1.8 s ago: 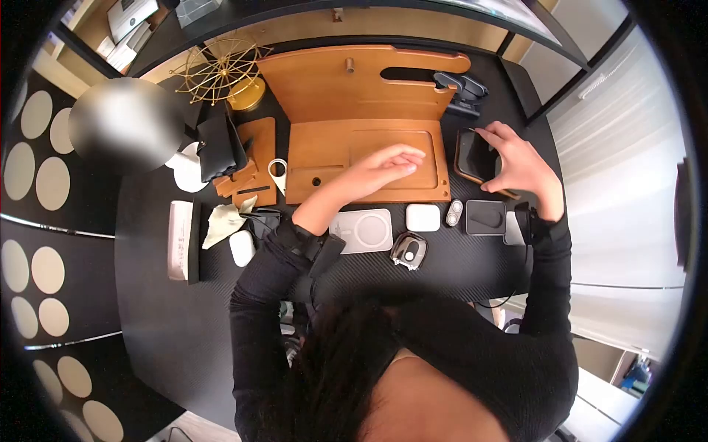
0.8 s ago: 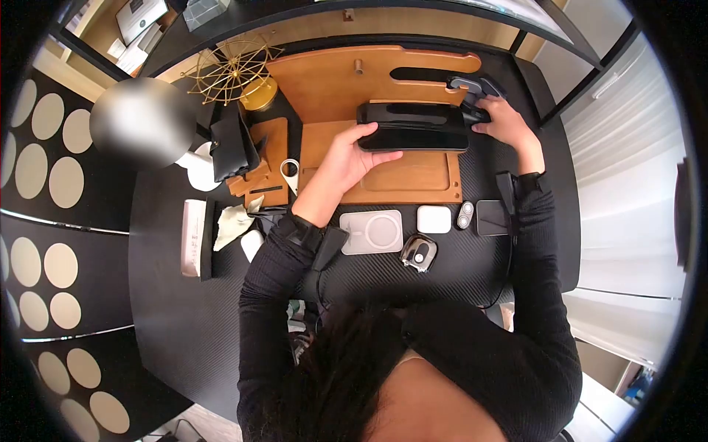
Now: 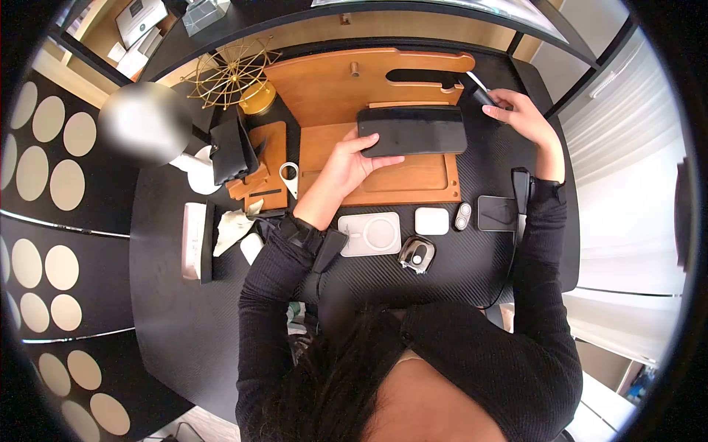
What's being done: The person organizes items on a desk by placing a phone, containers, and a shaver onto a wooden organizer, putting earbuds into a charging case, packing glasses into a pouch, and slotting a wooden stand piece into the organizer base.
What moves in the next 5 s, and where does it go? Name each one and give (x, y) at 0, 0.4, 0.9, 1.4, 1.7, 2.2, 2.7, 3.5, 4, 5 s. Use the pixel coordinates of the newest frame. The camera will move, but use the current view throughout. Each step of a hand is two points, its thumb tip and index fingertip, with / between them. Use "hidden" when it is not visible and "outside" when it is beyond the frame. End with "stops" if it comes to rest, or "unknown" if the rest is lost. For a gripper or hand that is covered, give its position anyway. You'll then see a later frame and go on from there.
black smartphone: (413, 131) (411, 132) (407, 123) (407, 123) (406, 123) (408, 126) (406, 125) (406, 118) stops
smartwatch with dark strap: (485, 95) (488, 94) (494, 91) (461, 69) (461, 76) (462, 76) (461, 76) (463, 83) stops
silver tin lid: hidden hidden hidden hidden hidden hidden hidden hidden (530, 238) (503, 213)
left hand: (373, 133)/(384, 122) (375, 131)/(381, 118) (367, 125)/(377, 116) (368, 127)/(381, 123) (363, 113)/(383, 121) (374, 130)/(381, 140) (375, 133)/(383, 140) (377, 136)/(372, 140) (379, 138)/(376, 150) (454, 235)/(468, 212)
right hand: (483, 108)/(488, 105) (491, 105)/(496, 105) (502, 105)/(502, 101) (487, 115)/(479, 87) (477, 127)/(469, 101) (475, 125)/(468, 103) (477, 125)/(468, 104) (484, 130)/(477, 105) (532, 261)/(530, 219) (506, 235)/(498, 196)

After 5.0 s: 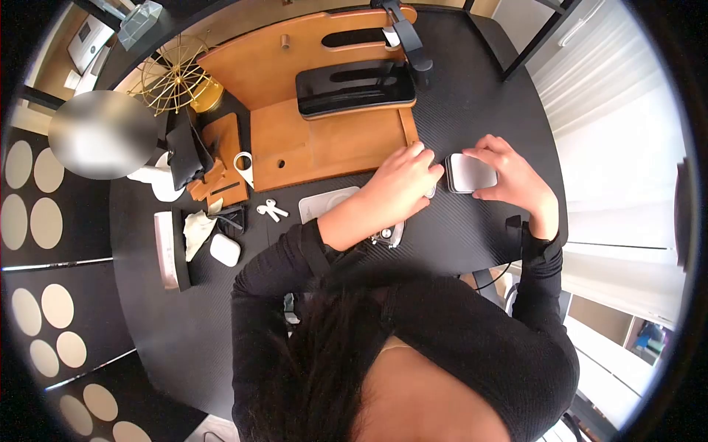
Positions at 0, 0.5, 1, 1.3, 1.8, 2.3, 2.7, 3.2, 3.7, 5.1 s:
silver tin lid: (473, 172) (466, 171) (464, 171) (461, 174) (412, 141) (353, 123) stops
shallow metal tin base: (467, 175) (460, 175) (459, 174) (458, 175) (410, 144) (354, 127) hidden hidden hidden hidden
compact black and chrome shaver: (387, 234) (392, 225) (394, 228) (393, 230) (351, 158) (388, 151) (386, 134) stops
white magnetic power bank: (326, 204) (326, 204) (326, 204) (326, 204) (326, 204) (326, 204) (326, 204) (334, 207) (343, 151) (341, 146)
white earbud charging case: (397, 190) (397, 190) (397, 190) (397, 190) (397, 190) (397, 190) (397, 190) (395, 194) (396, 195) (379, 201)
left hand: (424, 201)/(435, 175) (375, 258)/(397, 249) (377, 247)/(401, 225) (381, 253)/(405, 224) (355, 178)/(356, 142) (386, 168)/(393, 141) (369, 177)/(372, 141) (328, 233)/(344, 198) (344, 178)/(346, 146) (274, 225)/(275, 199)
right hand: (482, 195)/(467, 155) (474, 195)/(459, 155) (471, 195)/(458, 154) (471, 195)/(459, 154) (420, 161)/(424, 131) (396, 133)/(384, 113) (412, 136)/(410, 127) (400, 205)/(387, 186) (401, 207)/(384, 187) (379, 194)/(364, 190)

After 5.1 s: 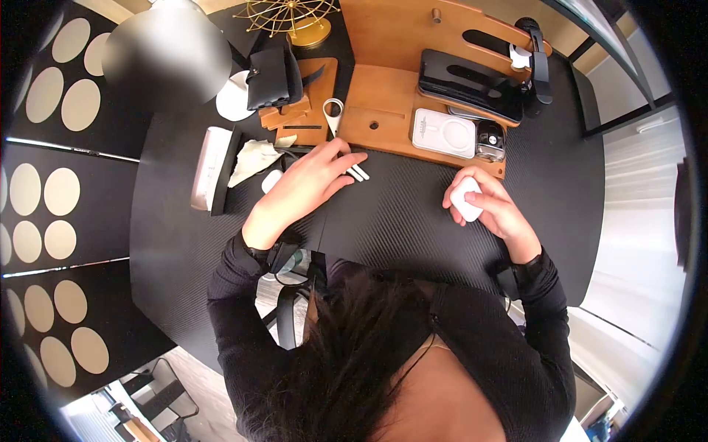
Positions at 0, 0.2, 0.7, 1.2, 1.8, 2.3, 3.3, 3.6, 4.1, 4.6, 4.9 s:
white earbud charging case: (467, 199) (461, 212) (454, 214) (456, 219) (453, 211) (455, 215) (459, 216) (446, 222) (446, 220) (439, 226) (437, 226)
white earbud: (360, 170) (363, 172) (369, 169) (366, 171) (370, 166) (376, 164) (376, 163) (368, 165) (406, 209) (426, 223) (426, 223)
left hand: (349, 182)/(362, 157) (352, 184)/(362, 163) (360, 182)/(369, 166) (361, 182)/(367, 166) (361, 181)/(368, 166) (370, 175)/(367, 160) (368, 172)/(367, 160) (361, 173)/(366, 159) (395, 222)/(398, 203) (419, 236)/(424, 220) (414, 238)/(421, 225)
right hand: (470, 193)/(455, 183) (456, 203)/(443, 201) (453, 221)/(440, 203) (454, 218)/(439, 212) (448, 231)/(431, 201) (465, 196)/(440, 194) (448, 206)/(437, 209) (442, 209)/(430, 214) (442, 186)/(433, 210) (435, 196)/(424, 214) (434, 197)/(422, 213)

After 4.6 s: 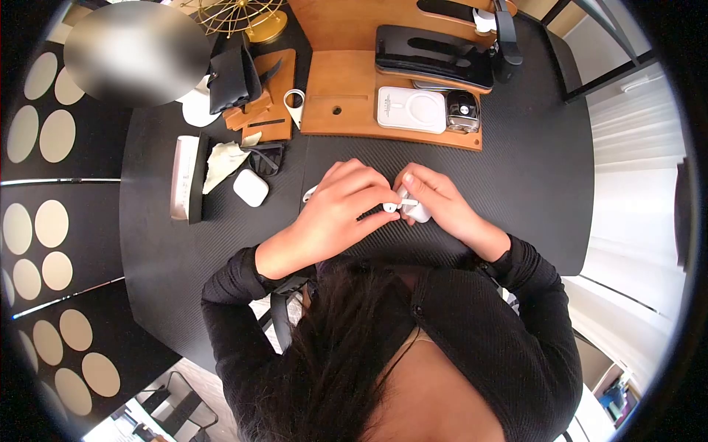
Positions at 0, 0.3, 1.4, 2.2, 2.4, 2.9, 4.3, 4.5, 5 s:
left hand: (392, 220)/(395, 203) (388, 223)/(392, 208) (404, 215)/(414, 200) (397, 213)/(404, 197) (397, 213)/(401, 198) (394, 205)/(404, 186) (397, 210)/(403, 196) (397, 213)/(398, 201) (401, 213)/(407, 201)

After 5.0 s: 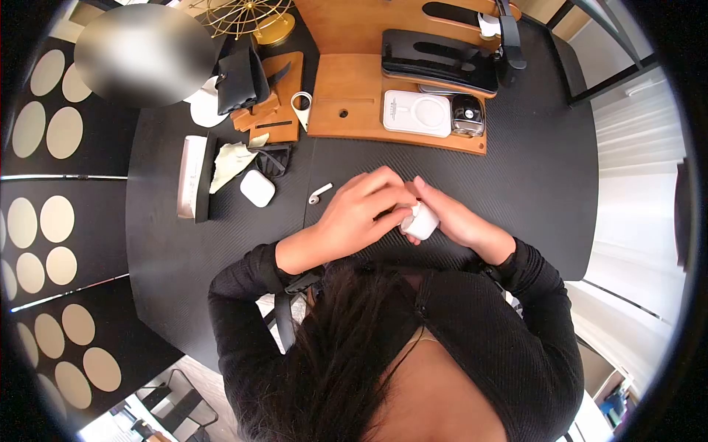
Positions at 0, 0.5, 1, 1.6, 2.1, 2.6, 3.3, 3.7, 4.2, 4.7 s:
white earbud charging case: (420, 221) (415, 212) (421, 213) (423, 218) (423, 214) (422, 205) (425, 204) (421, 200) (413, 194) (398, 184)
white earbud charging case: (258, 188) (258, 188) (258, 188) (258, 188) (258, 188) (258, 188) (258, 188) (258, 188) (268, 193) (318, 185)
white earbud: (319, 193) (324, 193) (391, 216) (411, 210) hidden hidden hidden hidden hidden hidden
left hand: (406, 216)/(412, 204) (320, 200)/(318, 185) (390, 231)/(392, 214) (402, 226)/(399, 218) (407, 225)/(417, 211) (292, 175)/(289, 159) (406, 214)/(406, 204) (271, 178)/(259, 151) (274, 212)/(268, 177) (324, 206)/(322, 164)
right hand: (413, 180)/(397, 211) (412, 196)/(393, 208) (408, 187)/(406, 213) (407, 188)/(404, 212) (410, 183)/(403, 206) (417, 176)/(406, 201) (417, 172)/(404, 192) (418, 177)/(404, 189) (406, 201)/(395, 179) (397, 201)/(381, 167)

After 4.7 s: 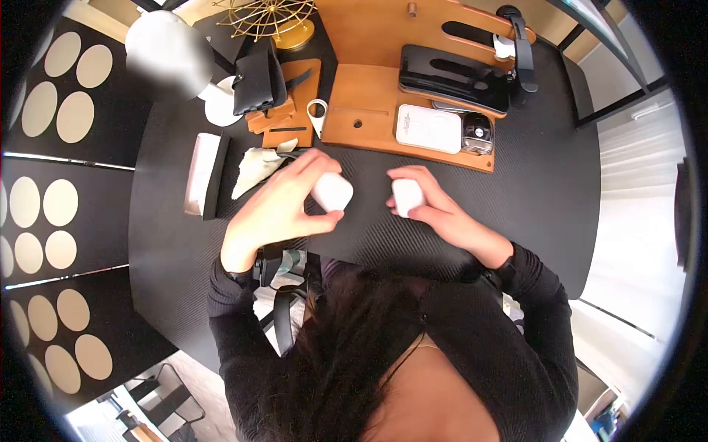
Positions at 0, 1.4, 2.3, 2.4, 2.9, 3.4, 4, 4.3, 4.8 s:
white earbud charging case: (332, 192) (376, 86) (410, 98) stops
black-framed glasses: (292, 159) (292, 159) (292, 159) (292, 159) (310, 173) (329, 188) (314, 125) hidden hidden
cream cleaning cloth: (257, 167) (257, 167) (257, 167) (257, 167) (264, 192) (243, 165) (261, 52) (323, 25) (276, 50)
black leather glasses pouch: (259, 82) (259, 82) (259, 82) (259, 82) (257, 76) (264, 89) (271, 42) (328, 55) (310, 59)
left hand: (334, 213)/(335, 172) (377, 109)/(370, 72) (253, 161)/(246, 134) (232, 160)/(224, 139) (268, 91)/(242, 69) (262, 114)/(237, 81) (282, 94)/(257, 72) (349, 126)/(308, 76) (320, 107)/(297, 75)
right hand: (405, 213)/(391, 179) (382, 188)/(382, 175) (417, 201)/(413, 197) (377, 193)/(370, 181) (303, 179)/(291, 171) (299, 177)/(297, 161) (305, 89)/(314, 78) (332, 80)/(333, 62) (319, 124)/(297, 85)

